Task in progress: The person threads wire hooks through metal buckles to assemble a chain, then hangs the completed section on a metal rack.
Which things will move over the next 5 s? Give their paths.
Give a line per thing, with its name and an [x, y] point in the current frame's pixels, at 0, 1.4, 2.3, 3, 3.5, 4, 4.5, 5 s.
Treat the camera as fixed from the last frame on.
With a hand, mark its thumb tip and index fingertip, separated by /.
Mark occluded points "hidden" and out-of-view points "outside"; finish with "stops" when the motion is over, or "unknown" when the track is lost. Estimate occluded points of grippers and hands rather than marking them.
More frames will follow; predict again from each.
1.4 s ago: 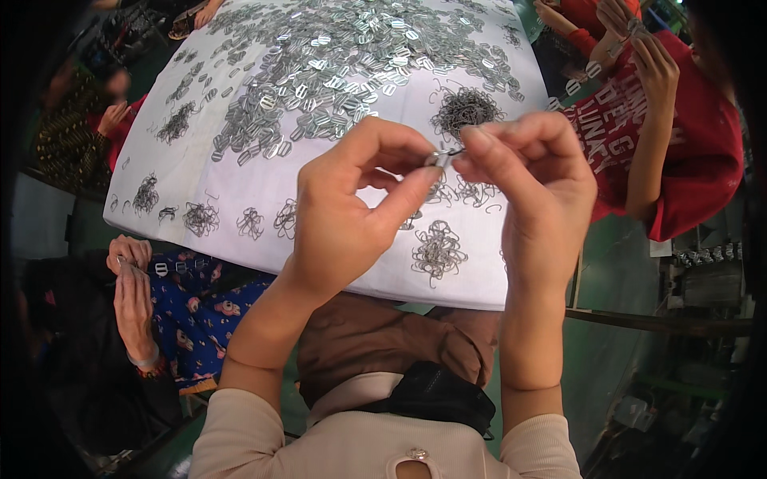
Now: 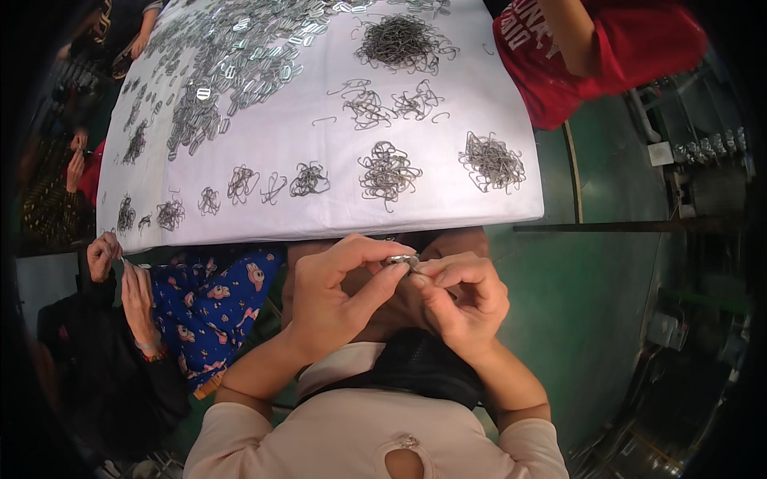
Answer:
chain of metal buckles and wire hooks: [411, 268] [391, 242] [387, 236] [393, 238] [389, 234] [379, 236] [402, 265] [399, 261]
silver metal buckle: [401, 259] [406, 267] [400, 266] [412, 266] [409, 263] [402, 262] [405, 263] [416, 268]
bent wire hook: hidden hidden hidden hidden hidden [442, 79] [425, 261] [438, 271]
left hand: [398, 270]/[403, 251] [397, 271]/[405, 258] [393, 269]/[401, 256] [404, 270]/[410, 255] [403, 267]/[409, 252] [395, 266]/[402, 253] [397, 270]/[394, 259] [282, 122]/[282, 117]
right hand: [420, 279]/[438, 279] [455, 84]/[445, 68] [457, 77]/[446, 72] [433, 66]/[421, 62] [423, 73]/[428, 70] [442, 64]/[451, 59] [430, 270]/[448, 245] [441, 281]/[468, 269]

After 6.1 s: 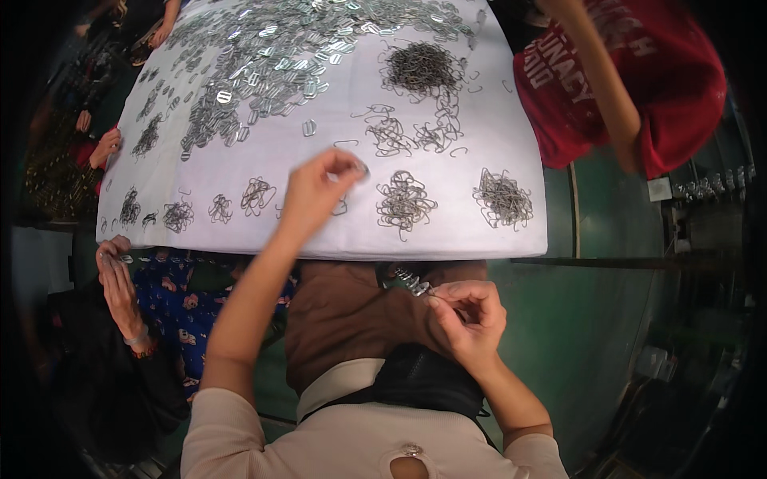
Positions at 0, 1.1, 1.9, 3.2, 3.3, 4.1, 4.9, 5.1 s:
chain of metal buckles and wire hooks: [413, 283] [411, 274] [387, 264] hidden hidden [389, 272] [397, 282] [395, 277]
silver metal buckle: [362, 169] [417, 291] [420, 290] hidden hidden [415, 288] [410, 292] [409, 287]
bent wire hook: hidden hidden hidden [384, 77] [384, 77] [430, 285] [428, 293] [423, 293]
left hand: [355, 174]/[353, 168] [412, 294]/[410, 283] [419, 295]/[416, 284] unknown
right hand: [434, 302]/[451, 290] [436, 284]/[447, 270] [392, 53]/[396, 42] [394, 78]/[390, 76] [391, 81]/[387, 79] [439, 290]/[453, 264] [433, 301]/[452, 293] [430, 298]/[444, 289]

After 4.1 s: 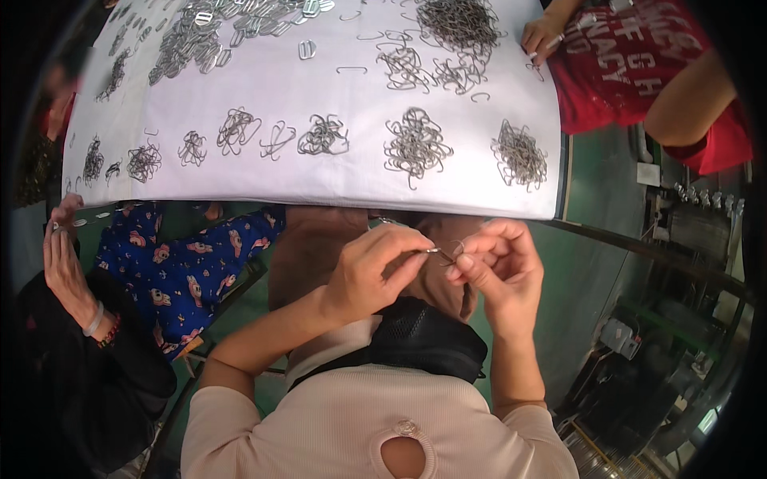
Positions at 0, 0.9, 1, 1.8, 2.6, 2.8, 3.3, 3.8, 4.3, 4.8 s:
chain of metal buckles and wire hooks: [401, 229] [413, 244] [410, 237] [436, 246] [391, 207] [397, 211] [395, 216] [391, 225] [429, 243] [435, 237]
silver metal buckle: [307, 50] [314, 49] [315, 49] [431, 243] hidden hidden hidden hidden hidden [435, 238]
bent wire hook: hidden hidden hidden hidden hidden hidden hidden [430, 48] [473, 200] [454, 231]
left hand: [420, 255]/[424, 243] [310, 51]/[304, 40] [316, 60]/[314, 50] [423, 247]/[433, 228] [424, 249]/[432, 236] [431, 257]/[437, 240] [433, 263]/[439, 250] [430, 265]/[438, 259] [416, 247]/[426, 238] [426, 245]/[430, 236]
right hand: [464, 259]/[481, 230] [453, 269]/[477, 263] [448, 264]/[467, 257] [441, 246]/[452, 235] outside [448, 28]/[442, 18] [434, 59]/[438, 54] [434, 56]/[437, 51] [478, 217]/[478, 200] [453, 246]/[449, 237]

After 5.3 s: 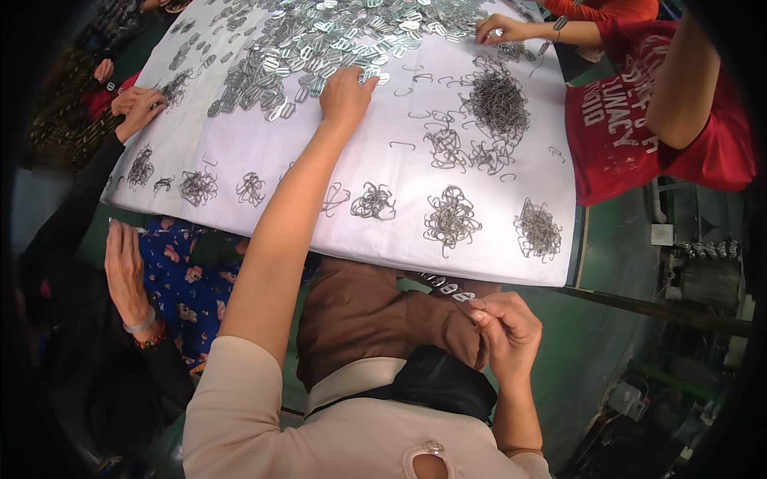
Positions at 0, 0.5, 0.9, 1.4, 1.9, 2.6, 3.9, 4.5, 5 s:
chain of metal buckles and wire hooks: [453, 289] [447, 284] [460, 300] [432, 284] [431, 276] [441, 287] [451, 297] [468, 313] [456, 292]
silver metal buckle: hidden [445, 217] [460, 296] [461, 306] [462, 309] [461, 300] [467, 308] hidden hidden
bent wire hook: hidden hidden hidden hidden [466, 85] [506, 275] [487, 316] [469, 311] hidden
silver metal buckle: hidden hidden hidden hidden hidden hidden hidden [463, 299] [465, 316]
left hand: [370, 80]/[360, 71] [448, 232]/[451, 223] [455, 300]/[463, 289] [453, 308]/[459, 299] [453, 313]/[460, 302] [448, 302]/[454, 293] [341, 89]/[334, 80] [458, 307]/[464, 293] [458, 316]/[468, 308]
right hand: [472, 313]/[476, 303] [464, 304]/[468, 297] [457, 306]/[462, 300] [502, 201]/[504, 191] [470, 87]/[472, 85] [508, 278]/[522, 262] [488, 323]/[509, 329] [470, 321]/[488, 321] [470, 321]/[488, 314]

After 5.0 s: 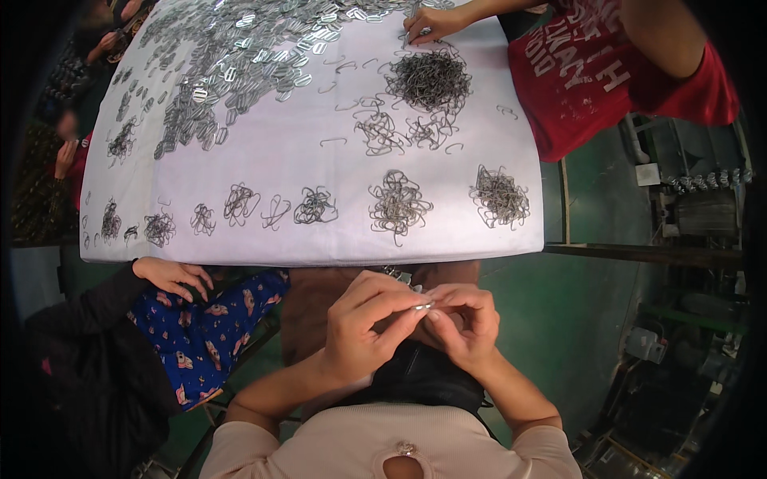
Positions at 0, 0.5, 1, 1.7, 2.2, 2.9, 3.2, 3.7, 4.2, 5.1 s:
chain of metal buckles and wire hooks: [407, 284] [417, 281] [409, 277] [404, 279] [408, 275] [422, 267] [422, 269] [428, 275] [421, 279] [452, 296]
silver metal buckle: [423, 307] [433, 315] [431, 314] [424, 311] [430, 308] [440, 304] [443, 306] [447, 312] [442, 317] [454, 295]
bent wire hook: hidden hidden hidden hidden hidden hidden [455, 75] [466, 96] [471, 95] [476, 284]
left hand: [414, 308]/[420, 299] [424, 319]/[432, 306] [423, 318]/[431, 306] [415, 314]/[423, 302] [424, 311]/[431, 298] [434, 308]/[442, 293] [434, 311]/[445, 296] [440, 318]/[449, 304] [434, 320]/[444, 308] [445, 297]/[446, 285]
right hand: [432, 310]/[449, 300] [476, 104]/[476, 100] [469, 114]/[467, 109] [471, 108]/[468, 108] [429, 78]/[441, 80] [462, 53]/[450, 42] [458, 77]/[459, 73] [476, 94]/[477, 93] [477, 96]/[474, 96] [476, 294]/[474, 295]

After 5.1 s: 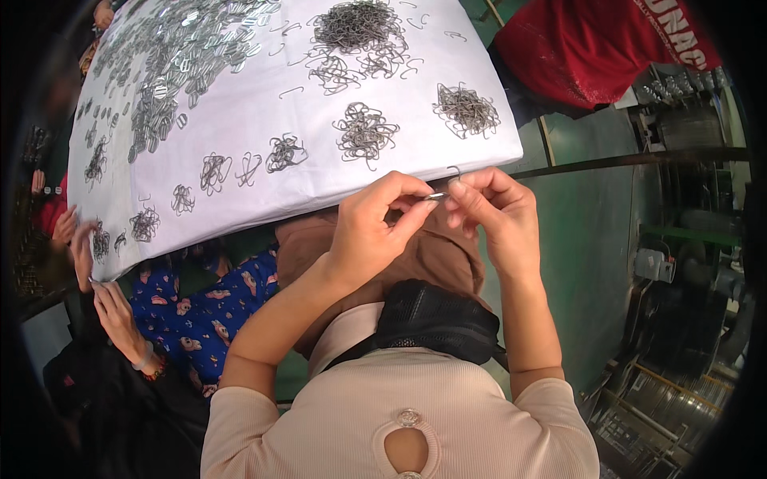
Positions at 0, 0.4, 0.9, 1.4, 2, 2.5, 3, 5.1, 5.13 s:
chain of metal buckles and wire hooks: [433, 198] [457, 200] [472, 205] [432, 209] [406, 204] [414, 203] [404, 196] [380, 193] [380, 193]
silver metal buckle: [434, 196] [491, 198] [546, 219] [474, 214] hidden hidden hidden hidden hidden
bent wire hook: [453, 177] [526, 189] [589, 220] [501, 212] hidden hidden hidden hidden hidden
silver metal buckle: hidden hidden hidden hidden [372, 118] [409, 189] [414, 207] [423, 228] [424, 228]
left hand: [425, 201]/[423, 187] [366, 124]/[374, 115] [276, 82]/[276, 75] [254, 52]/[251, 48] [366, 134]/[367, 116] [413, 195]/[403, 183] [411, 208]/[409, 197] [421, 231]/[419, 218] [422, 232]/[420, 219]
right hand: [455, 187]/[454, 190] [524, 199]/[524, 197] [588, 228]/[584, 222] [502, 217]/[502, 213] [427, 216]/[430, 211] [419, 215]/[422, 210] [421, 215]/[422, 204] [402, 43]/[409, 28] [392, 41]/[399, 23]

